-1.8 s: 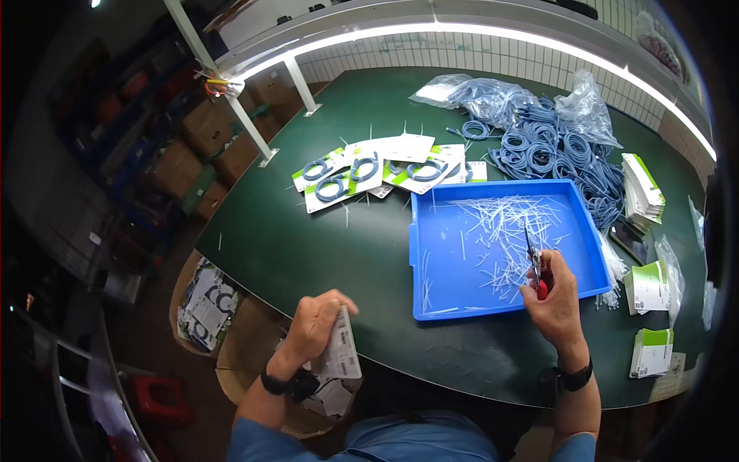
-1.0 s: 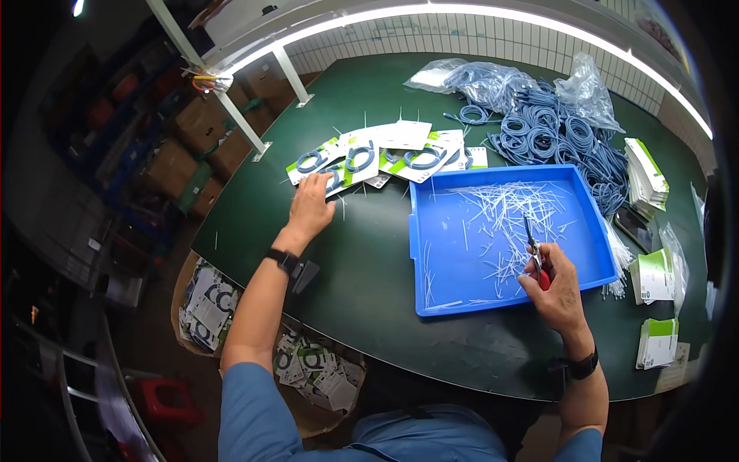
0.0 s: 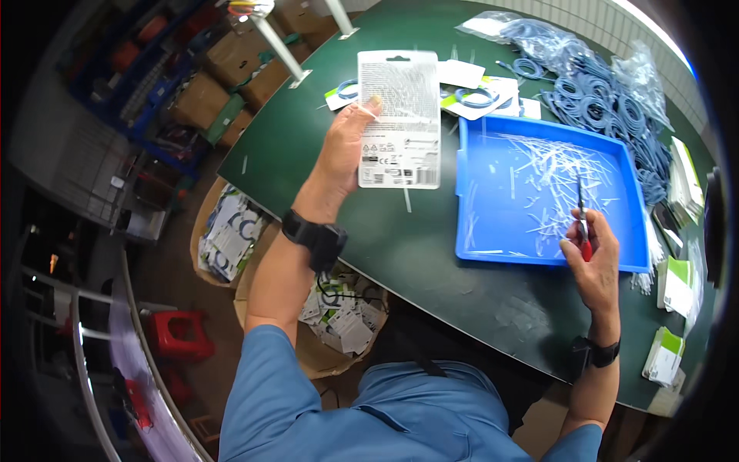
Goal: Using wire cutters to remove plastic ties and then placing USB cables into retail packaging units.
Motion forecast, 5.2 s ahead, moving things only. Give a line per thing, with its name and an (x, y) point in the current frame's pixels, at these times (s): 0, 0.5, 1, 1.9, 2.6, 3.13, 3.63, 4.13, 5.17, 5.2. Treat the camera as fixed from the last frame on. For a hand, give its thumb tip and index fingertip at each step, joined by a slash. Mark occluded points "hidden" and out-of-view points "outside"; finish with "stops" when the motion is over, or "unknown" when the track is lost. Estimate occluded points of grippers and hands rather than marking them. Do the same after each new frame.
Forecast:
red-handled wire cutters: (583, 224) (591, 218) (564, 216) (573, 212) (561, 219) (548, 229) (545, 230) (544, 226) (563, 221) (570, 219)
green-white USB cable package: (398, 119) (535, 119) (531, 132) (552, 153) (545, 166) (523, 141) (524, 143) (541, 154) (558, 138) (557, 133)
left hand: (378, 99)/(404, 106) (510, 94)/(523, 94) (508, 126)/(515, 112) (529, 150)/(537, 135) (529, 152)/(534, 140) (498, 122)/(504, 114) (499, 128)/(507, 120) (512, 137)/(519, 129) (523, 135)/(529, 126) (520, 130)/(527, 123)
right hand: (565, 242)/(573, 214) (572, 237)/(581, 201) (555, 248)/(585, 195) (560, 237)/(592, 190) (553, 244)/(580, 202) (543, 259)/(564, 207) (541, 260)/(560, 211) (535, 260)/(560, 210) (547, 250)/(579, 197) (553, 247)/(586, 193)

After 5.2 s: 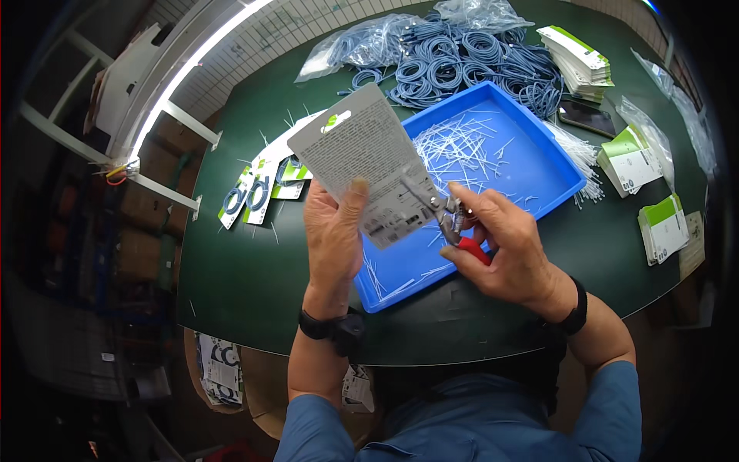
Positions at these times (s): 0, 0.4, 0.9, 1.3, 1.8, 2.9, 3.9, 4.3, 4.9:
red-handled wire cutters: (449, 219) (423, 259) (414, 281) (425, 285) (434, 276) (432, 264) (443, 253) (420, 270) (439, 259)
green-white USB cable package: (366, 164) (294, 237) (293, 244) (352, 301) (321, 273) (317, 289) (323, 271) (321, 247) (334, 251)
left hand: (344, 178)/(357, 158) (298, 178)/(323, 217) (283, 172)/(322, 231) (317, 215)/(367, 260) (283, 195)/(346, 243) (267, 212)/(342, 253) (286, 199)/(351, 243) (318, 186)/(349, 229) (323, 192)/(359, 233)
right hand: (451, 254)/(450, 183) (441, 288)/(422, 229) (439, 305)/(416, 255) (455, 303)/(429, 260) (469, 287)/(442, 250) (470, 268)/(430, 231) (464, 250)/(447, 226) (404, 292)/(410, 253) (411, 279)/(418, 249)

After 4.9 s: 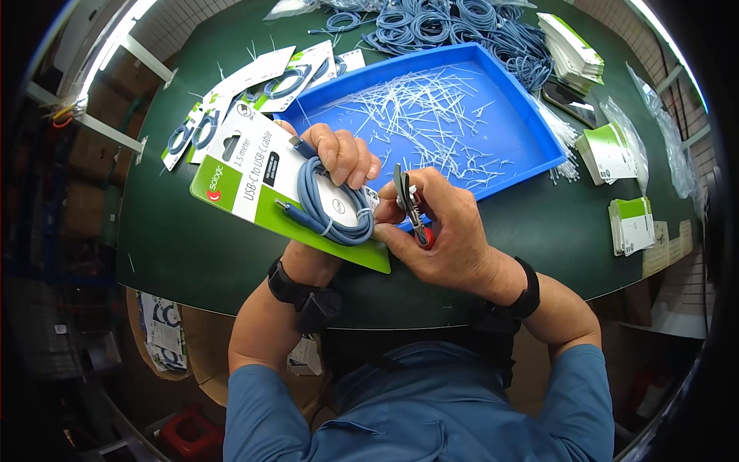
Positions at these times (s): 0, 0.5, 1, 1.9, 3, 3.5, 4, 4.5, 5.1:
red-handled wire cutters: (412, 208) (440, 183) (473, 142) (463, 141) (439, 262) (393, 262) (382, 265) (385, 222) (377, 223)
green-white USB cable package: (289, 188) (229, 177) (172, 317) hidden hidden hidden hidden hidden hidden
left hand: (283, 119)/(322, 167) (207, 118)/(245, 147) (136, 271)/(180, 298) (126, 326)/(149, 299) unknown
right hand: (377, 229)/(390, 193) (405, 203)/(416, 177) (454, 154)/(455, 133) (438, 164)/(437, 133) (391, 306)/(388, 262) (331, 315)/(334, 280) (322, 301)/(334, 246) (311, 259)/(337, 196) (303, 300)/(307, 239)

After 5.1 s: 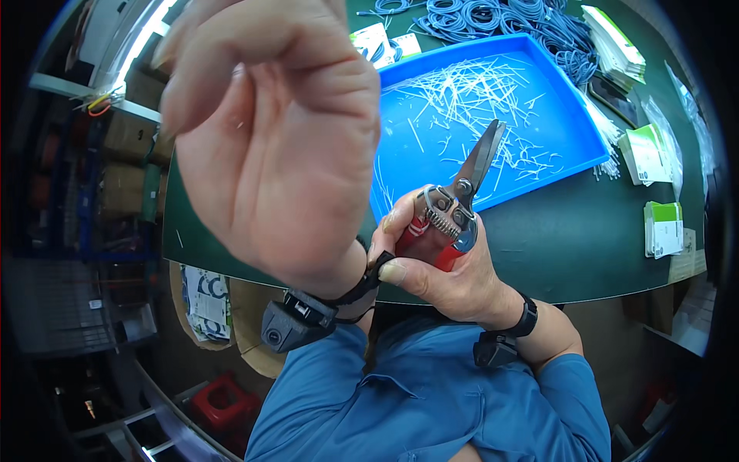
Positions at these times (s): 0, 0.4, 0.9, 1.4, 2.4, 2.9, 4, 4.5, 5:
red-handled wire cutters: (448, 213) (425, 209) (456, 223) (464, 214) (448, 218) hidden (457, 192) (490, 180) (471, 167)
left hand: outside (154, 11)/(138, 27) (126, 33)/(128, 46) (104, 60)/(106, 64) (102, 101)/(121, 80) (207, 26)/outside outside outside (513, 30)/(520, 23)
right hand: (379, 279)/(385, 223) (373, 275)/(375, 232) (390, 265)/(397, 228) (402, 255)/(413, 216) (382, 276)/(383, 250) (386, 258)/(388, 245) (412, 214)/(406, 198) (446, 187)/(445, 169) (422, 184)/(434, 164)

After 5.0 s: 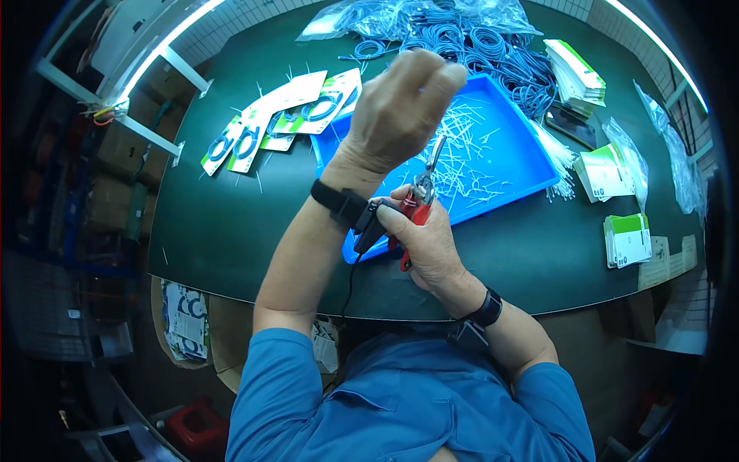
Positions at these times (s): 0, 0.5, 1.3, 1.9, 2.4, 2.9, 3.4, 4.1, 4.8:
red-handled wire cutters: (420, 196) (410, 207) (395, 209) (396, 209) (447, 149) (487, 137) (470, 140) (476, 142) (461, 168)
green-white USB cable package: (247, 141) (247, 141) (247, 141) (247, 141) (247, 141) (252, 131) (235, 121) (387, 108) (387, 104)
left hand: (449, 79)/(452, 73) (457, 130)/(454, 129) (390, 78)/(385, 76) (393, 88)/(388, 87) (322, 93)/(325, 96) (262, 137)/(249, 125) (242, 139)/(228, 135) (367, 92)/(379, 80) (365, 99)/(375, 85)
right hand: (378, 211)/(390, 195) (373, 219)/(382, 204) (359, 244)/(368, 212) (360, 245)/(372, 212) (416, 162)/(420, 148) (462, 144)/(461, 133) (456, 153)/(445, 139) (469, 171)/(473, 123) (459, 196)/(474, 140)

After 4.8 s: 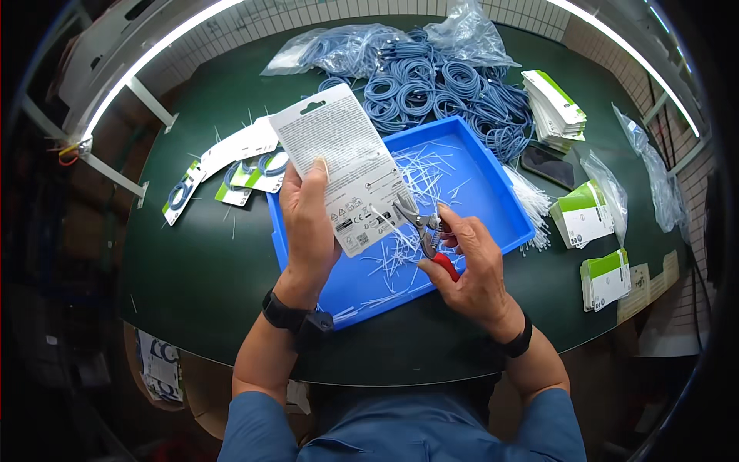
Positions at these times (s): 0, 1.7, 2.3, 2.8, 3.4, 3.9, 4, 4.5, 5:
red-handled wire cutters: (427, 233) (399, 256) (395, 257) (397, 253) (396, 253) (396, 254) (397, 253) (422, 238) (369, 292)
green-white USB cable package: (344, 169) (322, 191) (326, 201) (351, 203) (362, 206) (363, 207) (364, 205) (301, 186) (248, 247)
left hand: (320, 161)/(333, 140) (294, 179)/(305, 159) (301, 184)/(312, 165) (322, 183)/(341, 170) (337, 192)/(358, 178) (344, 194)/(363, 177) (344, 192)/(363, 175) (284, 164)/(309, 169) (245, 170)/(278, 235)
right hand: (424, 262)/(442, 203) (405, 285)/(411, 228) (402, 286)/(407, 234) (402, 283)/(410, 228) (399, 283)/(409, 224) (400, 285)/(409, 231) (402, 284)/(411, 230) (413, 272)/(433, 206) (390, 317)/(379, 265)

